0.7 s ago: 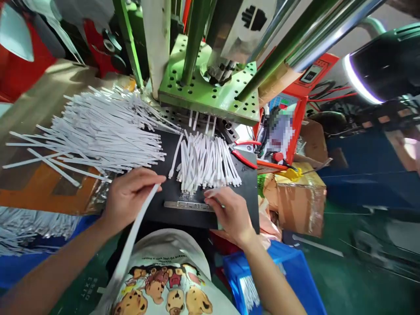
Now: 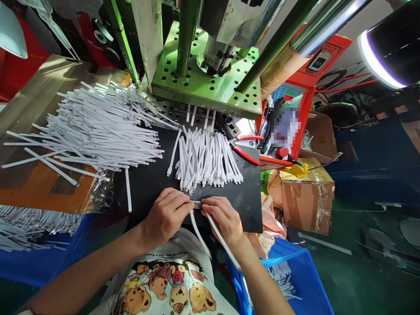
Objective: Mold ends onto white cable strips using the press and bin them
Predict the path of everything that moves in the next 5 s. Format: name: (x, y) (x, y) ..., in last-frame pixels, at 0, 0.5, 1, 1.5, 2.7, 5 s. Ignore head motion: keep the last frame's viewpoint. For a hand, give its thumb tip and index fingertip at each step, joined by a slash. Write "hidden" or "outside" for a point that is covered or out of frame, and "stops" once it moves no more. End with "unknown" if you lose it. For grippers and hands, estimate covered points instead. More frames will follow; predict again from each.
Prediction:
slotted metal jig bar: hidden hidden hidden (211, 84) (213, 92) (181, 204)
bunch of molded white cables: (200, 116) (200, 116) (200, 116) (200, 116) (212, 113) (191, 230)
white cable strip: (199, 233) (197, 113) stops
white cable strip: (222, 241) (211, 116) stops
white cable strip: hidden hidden (104, 157) (162, 219) (189, 112) (189, 112)
white cable strip: hidden hidden (249, 182) (235, 238) (217, 119) (217, 119)
left hand: (192, 207)/(196, 206) (157, 154)/(159, 156) (113, 143)/(111, 132) (182, 206)/(187, 205) (187, 97)/(194, 86) (183, 121)/(193, 108)
right hand: (211, 213)/(202, 210) (163, 146)/(162, 149) (217, 191)/(212, 190) (218, 211)/(211, 210) (233, 104)/(229, 100) (226, 129)/(219, 117)

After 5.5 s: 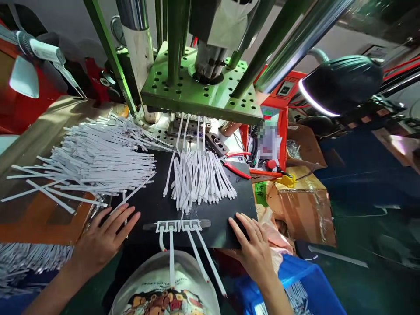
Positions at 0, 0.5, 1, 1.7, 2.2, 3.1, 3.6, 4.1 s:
slotted metal jig bar: (177, 226) (177, 226) (177, 226) (193, 222) (196, 223) (183, 226) (190, 223) (188, 228)
bunch of molded white cables: (184, 252) (184, 252) (184, 252) (198, 239) (202, 253) (180, 267) (196, 282) hidden
white plastic runner scrap: (179, 222) (179, 222) (179, 222) (197, 179) (303, 249) hidden hidden hidden
right hand: (233, 236)/(228, 218) (244, 239)/(229, 217) (224, 241)/(224, 221) (207, 175)/(196, 175) (301, 246)/(298, 238) (182, 246)/(171, 236) (190, 253)/(178, 250) (208, 165)/(211, 161)

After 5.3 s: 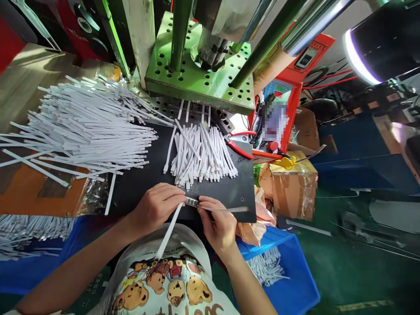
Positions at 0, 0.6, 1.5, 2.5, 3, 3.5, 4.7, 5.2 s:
slotted metal jig bar: hidden hidden (198, 79) (198, 79) (202, 82) (206, 86) (189, 202) (189, 202)
slotted metal jig bar: (191, 202) (188, 183) (181, 187) (185, 187) (185, 187) (185, 187) hidden hidden
white cable strip: (188, 112) (188, 112) (188, 112) (188, 112) (188, 112) (193, 105) (154, 212) (154, 212)
white cable strip: (203, 114) (203, 114) (203, 114) (203, 114) (203, 114) (211, 109) hidden hidden
white cable strip: (180, 109) (180, 109) (180, 109) (180, 109) (180, 109) (182, 99) hidden hidden
white cable strip: (209, 116) (209, 116) (209, 116) (209, 116) (209, 116) (222, 112) (168, 198) (168, 198)
white cable strip: (169, 230) (194, 206) (189, 209) (189, 209) (189, 209) (189, 209) (194, 100) (190, 105)
white cable strip: (226, 209) (207, 205) (207, 208) (207, 208) (207, 208) (207, 208) (209, 105) (201, 108)
white cable strip: hidden hidden (126, 148) (171, 214) (172, 201) (172, 201) (185, 98) (182, 105)
white cable strip: hidden hidden (160, 140) (215, 199) (212, 198) (212, 198) (217, 103) (207, 111)
left hand: (181, 202)/(186, 201) (181, 186)/(184, 185) (123, 152)/(124, 146) (169, 188)/(176, 188) (176, 104)/(186, 101) (179, 97)/(188, 86) unknown
right hand: (202, 209)/(199, 207) (198, 188)/(190, 187) (182, 148)/(177, 149) (203, 193)/(198, 195) (224, 83)/(218, 82) (233, 107)/(222, 102) (220, 91)/(218, 84) (213, 89)/(212, 83)

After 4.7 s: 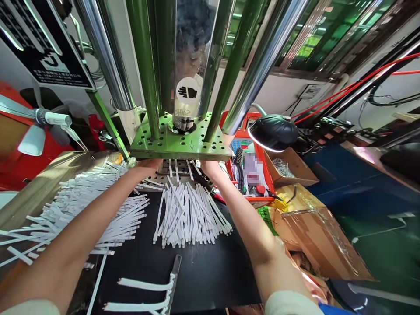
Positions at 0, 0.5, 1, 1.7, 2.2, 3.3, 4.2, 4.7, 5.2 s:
slotted metal jig bar: (172, 287) (172, 287) (172, 287) (172, 287) (172, 287) (182, 300) (182, 287) (182, 281) (183, 283)
white cable strip: (135, 307) (135, 307) (135, 307) (135, 307) (135, 307) outside outside outside hidden
white cable strip: hidden hidden hidden (142, 278) (142, 278) outside outside outside hidden
white cable strip: (144, 284) (144, 284) (144, 284) (144, 284) (144, 284) outside outside outside hidden
white cable strip: (177, 170) (176, 172) (175, 174) (174, 178) stops
white cable strip: (190, 170) (185, 172) (185, 174) (184, 177) stops
white cable strip: (171, 168) (170, 172) (169, 174) (167, 178) stops
white cable strip: (196, 167) (191, 173) (191, 174) stops
white plastic runner scrap: (169, 296) (169, 296) (169, 296) (169, 296) (169, 296) (178, 282) (303, 274) hidden hidden

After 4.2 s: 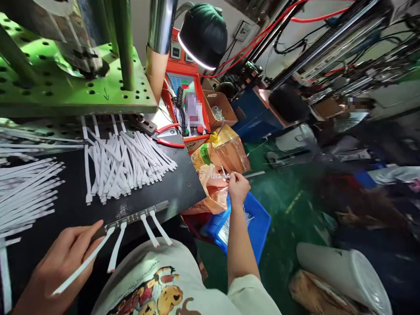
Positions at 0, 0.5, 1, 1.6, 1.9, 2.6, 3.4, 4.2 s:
white cable strip: (119, 285) (99, 273) hidden hidden hidden hidden hidden hidden
white cable strip: (155, 250) (146, 247) hidden hidden hidden hidden hidden hidden
white cable strip: (148, 256) (119, 259) hidden hidden hidden hidden hidden hidden
white cable strip: hidden hidden hidden (44, 165) (110, 211) (134, 258) (133, 246) (133, 246)
white cable strip: hidden hidden hidden hidden hidden hidden outside (100, 254)
white cable strip: hidden hidden hidden hidden hidden hidden (60, 176) (175, 227)
right hand: (234, 174)/(229, 173) (148, 231)/(131, 235) (142, 152)/(150, 154) (82, 170)/(87, 175) (161, 200)/(152, 202) (148, 221)/(138, 223) (86, 173)/(87, 178) (149, 217)/(152, 221)

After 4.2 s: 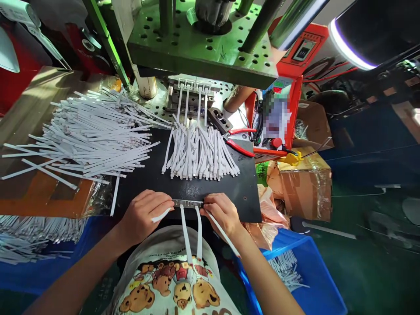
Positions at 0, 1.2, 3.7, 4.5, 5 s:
slotted metal jig bar: (195, 82) (203, 95) (195, 199) stops
white cable strip: (186, 105) (195, 113) (201, 229) stops
white cable strip: (199, 107) (216, 117) (239, 216) stops
white cable strip: (179, 104) (185, 107) (197, 215) stops
white cable strip: (206, 108) (225, 119) (240, 212) stops
white cable strip: (161, 215) (185, 104) stops
white cable strip: (223, 234) (210, 107) stops
left hand: (170, 207)/(175, 205) (179, 103)/(185, 93) unknown
right hand: (202, 209)/(203, 214) (229, 113)/(222, 106) (204, 85)/(200, 79) (234, 217)/(231, 200) (239, 212)/(229, 196)

